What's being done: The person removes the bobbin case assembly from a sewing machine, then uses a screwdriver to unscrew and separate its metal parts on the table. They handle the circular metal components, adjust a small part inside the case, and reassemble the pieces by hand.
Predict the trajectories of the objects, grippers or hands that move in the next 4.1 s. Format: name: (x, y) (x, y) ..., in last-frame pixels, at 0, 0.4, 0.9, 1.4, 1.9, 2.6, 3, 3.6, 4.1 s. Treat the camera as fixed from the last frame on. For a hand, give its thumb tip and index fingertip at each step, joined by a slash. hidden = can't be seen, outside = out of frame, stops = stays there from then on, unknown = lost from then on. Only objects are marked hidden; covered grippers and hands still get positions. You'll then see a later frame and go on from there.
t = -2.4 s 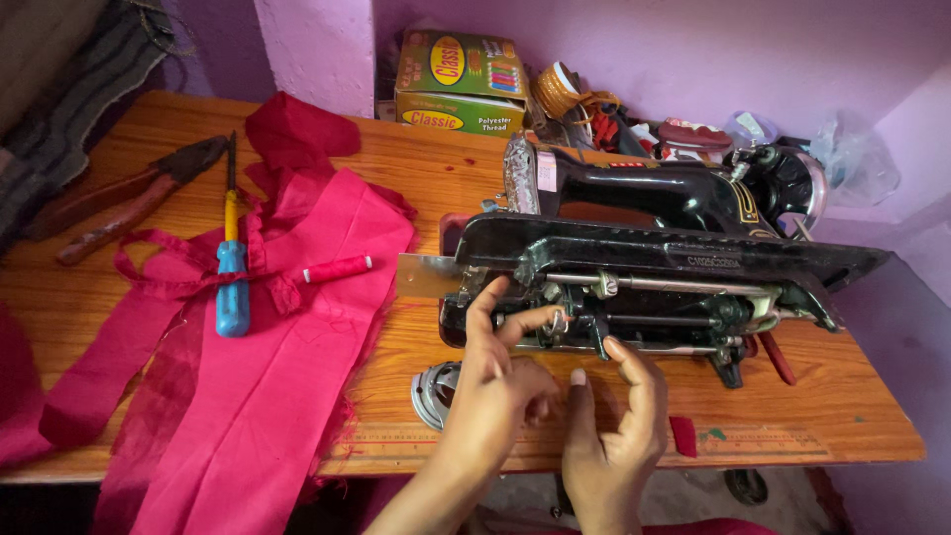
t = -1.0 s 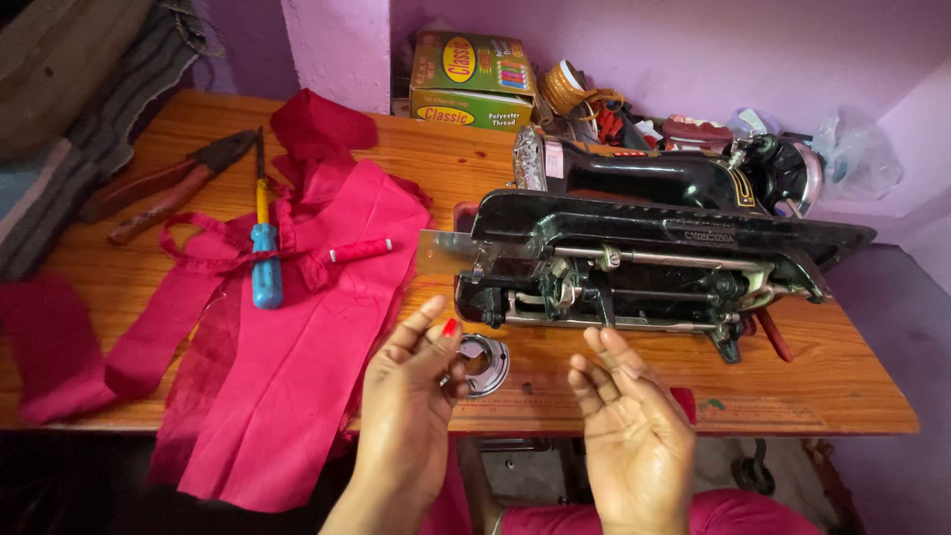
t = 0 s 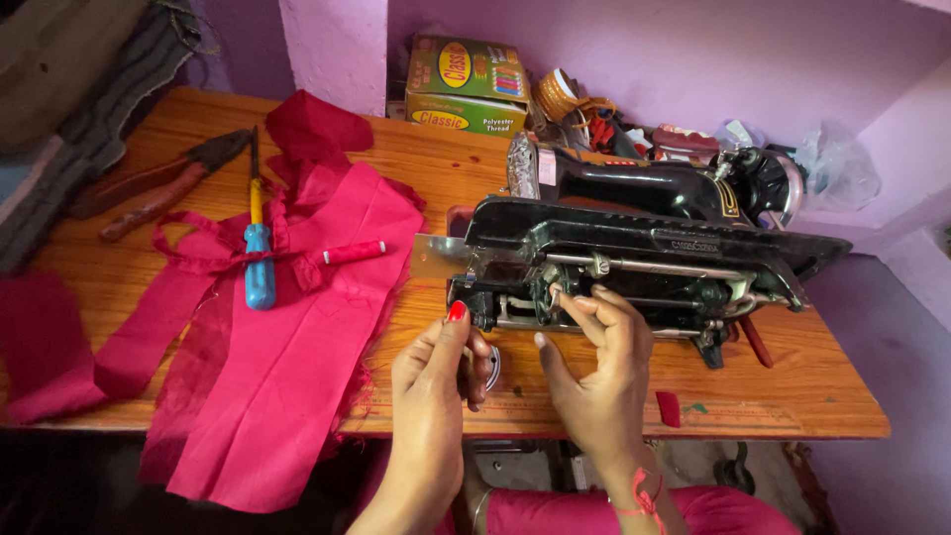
blue and yellow screwdriver: (257, 215) (257, 215) (257, 215) (257, 215) (257, 215) (257, 215) (257, 215) (241, 205) (141, 214)
round metal bobbin case assembly: (478, 367) (478, 367) (478, 367) (478, 367) (478, 367) (478, 367) (436, 363) (398, 359) hidden
left hand: (455, 316)/(475, 353) (451, 310)/(473, 342) (579, 359)/(569, 371) (564, 317)/(540, 306) (538, 314)/(543, 295) (385, 320)/(363, 303) (364, 366)/(355, 321) (258, 265)/(223, 258) (40, 206)/outside
right hand: (542, 339)/(576, 303) (572, 332)/(599, 307) (688, 379)/(660, 333) (642, 383)/(650, 344) (633, 381)/(642, 343) (477, 366)/(491, 350) (448, 397)/(445, 368) (405, 362)/(412, 325) (278, 365)/(288, 252)

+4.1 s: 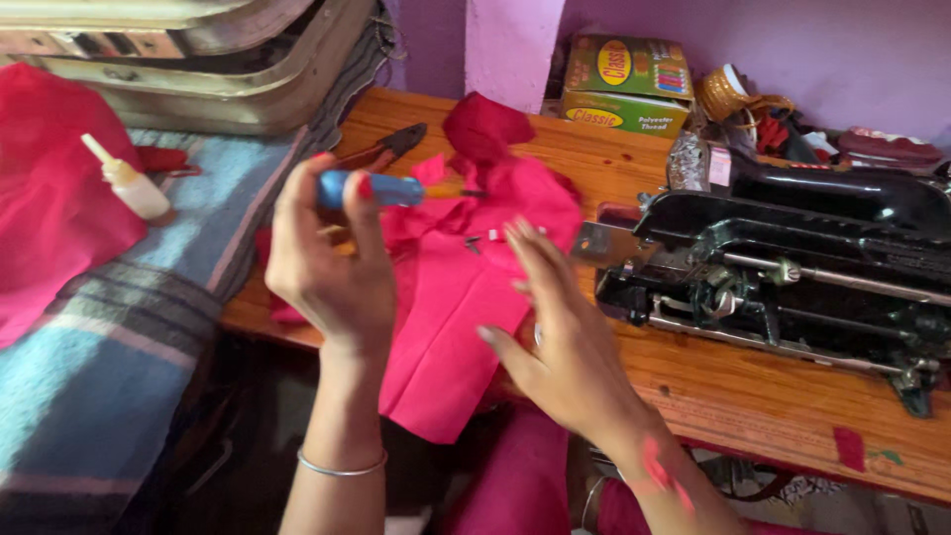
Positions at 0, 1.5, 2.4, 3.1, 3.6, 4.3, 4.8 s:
blue and yellow screwdriver: (409, 190) (827, 183) (721, 218) (714, 228) (717, 226) (714, 241) (651, 234)
pink fabric piece: (453, 297) (444, 268) (429, 278) stops
left hand: (358, 177)/(324, 161) (530, 320)/(520, 262) (593, 391)/(576, 308) (592, 384)/(577, 308) (593, 384)/(576, 309) (589, 378)/(578, 311) (594, 385)/(580, 311)
right hand: (485, 327)/(514, 231) (810, 247)/(768, 215) (672, 271)/(662, 243) (664, 281)/(658, 253) (667, 279)/(660, 249) (693, 273)/(651, 289) (670, 262)/(623, 300)

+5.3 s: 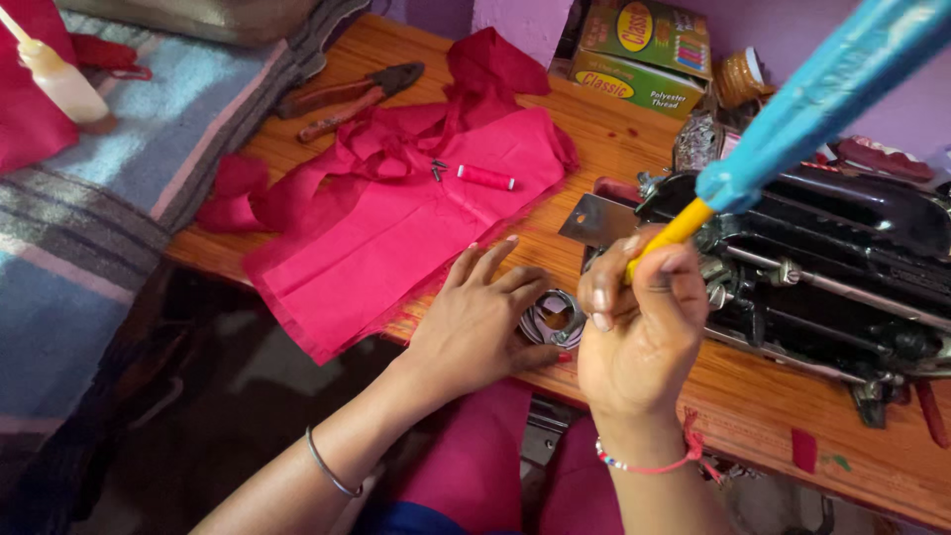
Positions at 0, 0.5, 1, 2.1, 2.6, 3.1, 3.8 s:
blue and yellow screwdriver: (695, 215) (723, 185) (717, 177) (745, 201) (784, 208) (748, 231) (673, 196)
right hand: (668, 252)/(636, 254) (723, 225)/(646, 259) (709, 222)/(638, 248) (729, 238)/(658, 261) (776, 235)/(693, 261) (718, 259)/(653, 270) (687, 239)/(624, 274)

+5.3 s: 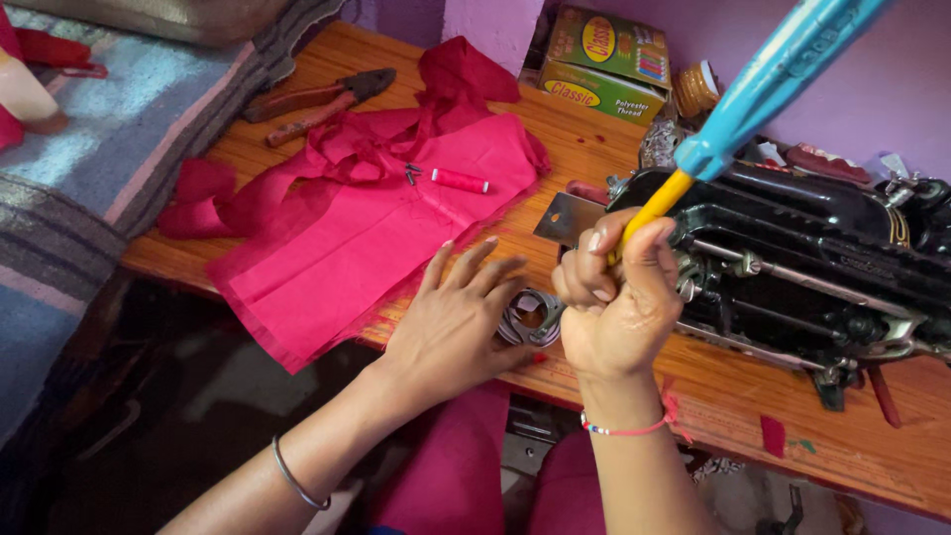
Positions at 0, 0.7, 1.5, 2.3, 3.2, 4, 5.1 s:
blue and yellow screwdriver: (676, 186) (635, 205) (682, 237) (659, 183) (620, 169) (646, 182) (688, 178)
left hand: (531, 357)/(520, 280) (543, 320)/(556, 334) (535, 327)/(559, 325) (536, 311)/(554, 311) (539, 340)/(553, 278) (542, 340)/(537, 273) (542, 342)/(537, 275)
right hand: (673, 225)/(605, 249) (655, 239)/(596, 280) (714, 244)/(635, 272) (686, 185)/(631, 188) (657, 177)/(604, 219) (691, 180)/(633, 234) (711, 194)/(646, 215)

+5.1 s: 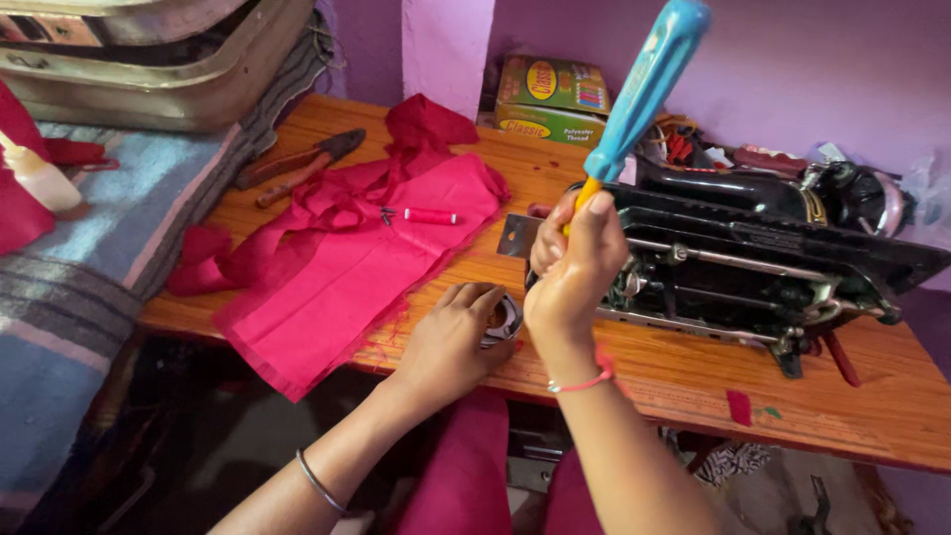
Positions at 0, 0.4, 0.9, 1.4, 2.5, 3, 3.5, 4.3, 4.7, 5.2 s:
blue and yellow screwdriver: (593, 187) (536, 205) (590, 188) (597, 180) (598, 177) (594, 177) (595, 176) (597, 177) (577, 212) (557, 232)
right hand: (612, 197)/(568, 222) (558, 192)/(532, 241) (620, 188)/(566, 220) (623, 178)/(575, 213) (617, 175)/(575, 213) (615, 174)/(572, 212) (618, 173)/(573, 211) (618, 173)/(574, 211) (603, 202)/(559, 244) (572, 228)/(563, 272)

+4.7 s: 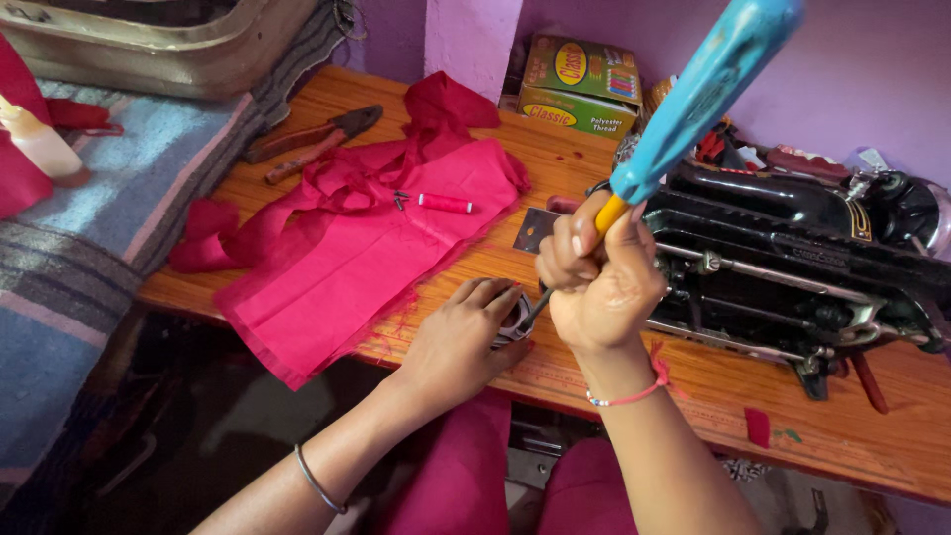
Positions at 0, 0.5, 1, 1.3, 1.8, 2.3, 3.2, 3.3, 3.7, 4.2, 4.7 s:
blue and yellow screwdriver: (615, 208) (590, 229) (570, 183) (595, 194) (611, 192) (601, 191) (626, 189) (629, 191) (646, 204) (656, 209) (663, 210)
left hand: (524, 347)/(517, 290) (530, 347)/(525, 296) (534, 303)/(541, 314) (535, 308)/(542, 319) (535, 309)/(543, 313) (538, 315)/(536, 317) (540, 316)/(538, 314) (535, 315)/(543, 313) (538, 312)/(546, 306) (515, 348)/(533, 280) (516, 354)/(527, 285)
right hand: (646, 199)/(591, 242) (608, 225)/(593, 272) (630, 204)/(566, 179) (643, 185)/(579, 235) (574, 215)/(570, 198) (578, 228)/(560, 215) (594, 232)/(580, 218) (593, 233)/(591, 203) outside outside/(770, 34) outside/(813, 61)

